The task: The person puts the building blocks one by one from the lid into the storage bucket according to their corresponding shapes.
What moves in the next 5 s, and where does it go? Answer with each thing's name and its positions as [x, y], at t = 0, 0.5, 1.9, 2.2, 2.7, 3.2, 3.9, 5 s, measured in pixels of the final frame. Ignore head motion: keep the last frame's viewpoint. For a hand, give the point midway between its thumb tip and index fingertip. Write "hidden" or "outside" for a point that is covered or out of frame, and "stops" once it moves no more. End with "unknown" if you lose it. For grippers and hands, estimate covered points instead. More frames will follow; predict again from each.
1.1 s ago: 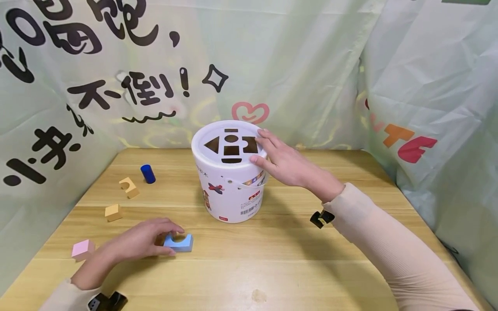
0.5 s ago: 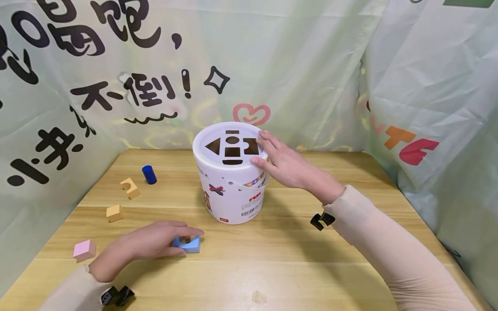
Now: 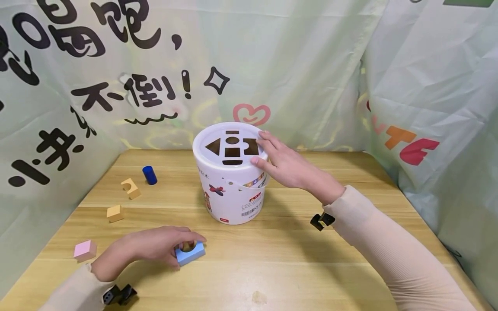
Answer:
light blue arch block: [191, 253] [198, 241] [215, 162] [224, 142] [240, 134] [250, 134] hidden hidden
left hand: [195, 256] [203, 243] [219, 163] [230, 142] [248, 132] [259, 135] [255, 136] [171, 152]

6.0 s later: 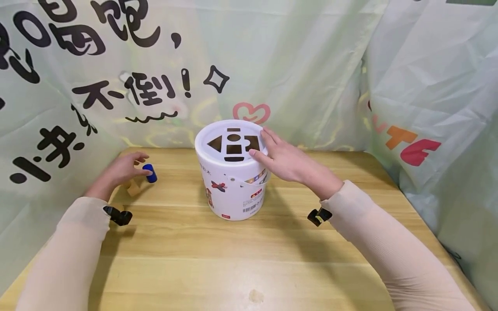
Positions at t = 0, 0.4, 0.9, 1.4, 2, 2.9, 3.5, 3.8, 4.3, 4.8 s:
dark blue cylinder block: [150, 174] [150, 173] [149, 173] [147, 164] [156, 136] [202, 112] [227, 120] [233, 126] [233, 130] hidden
left hand: [153, 165] [152, 168] [153, 170] [149, 160] [158, 131] [207, 106] [232, 114] [238, 119] [239, 125] [233, 122]

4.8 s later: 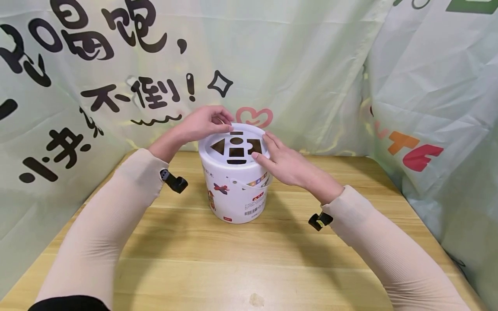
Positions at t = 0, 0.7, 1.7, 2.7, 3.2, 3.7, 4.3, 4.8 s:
yellow arch block: [137, 188] [137, 188] [137, 188] [135, 186] [134, 187] [140, 178] [154, 155] [170, 142]
left hand: [236, 126] [199, 131] [149, 163] [137, 183] [137, 185] [143, 177] [158, 154] [173, 139]

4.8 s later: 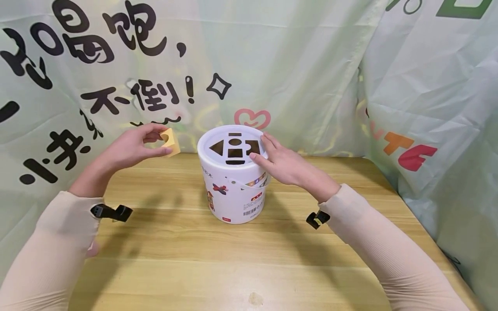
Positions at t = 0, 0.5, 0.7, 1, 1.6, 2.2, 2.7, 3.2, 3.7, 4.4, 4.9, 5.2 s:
yellow arch block: [170, 143] [193, 132] [207, 130] [222, 130] [243, 136] [255, 142] [255, 143] hidden hidden hidden hidden hidden
left hand: [173, 140] [197, 130] [210, 128] [225, 128] [249, 133] [261, 140] [261, 140] [259, 141] [239, 137] [190, 147] [160, 162] [148, 169]

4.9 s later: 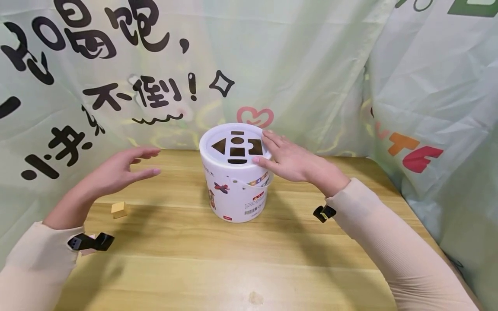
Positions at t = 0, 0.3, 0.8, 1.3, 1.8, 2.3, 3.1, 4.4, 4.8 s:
yellow cube block: [119, 209] [119, 209] [119, 209] [119, 209] [120, 209] [130, 189] [165, 153] [234, 141] [238, 146]
left hand: [162, 160] [149, 167] [138, 182] [122, 200] [123, 212] [131, 190] [167, 154] [237, 141] [240, 146]

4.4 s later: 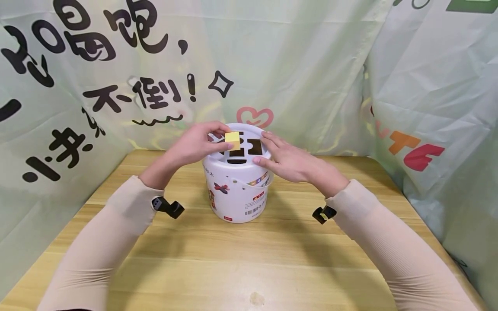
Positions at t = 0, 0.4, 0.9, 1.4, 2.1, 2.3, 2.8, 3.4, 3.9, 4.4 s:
left hand: [236, 142] [239, 146] [235, 146] [202, 146] [142, 167] [126, 177] [99, 209] [97, 233] [103, 240] [101, 246]

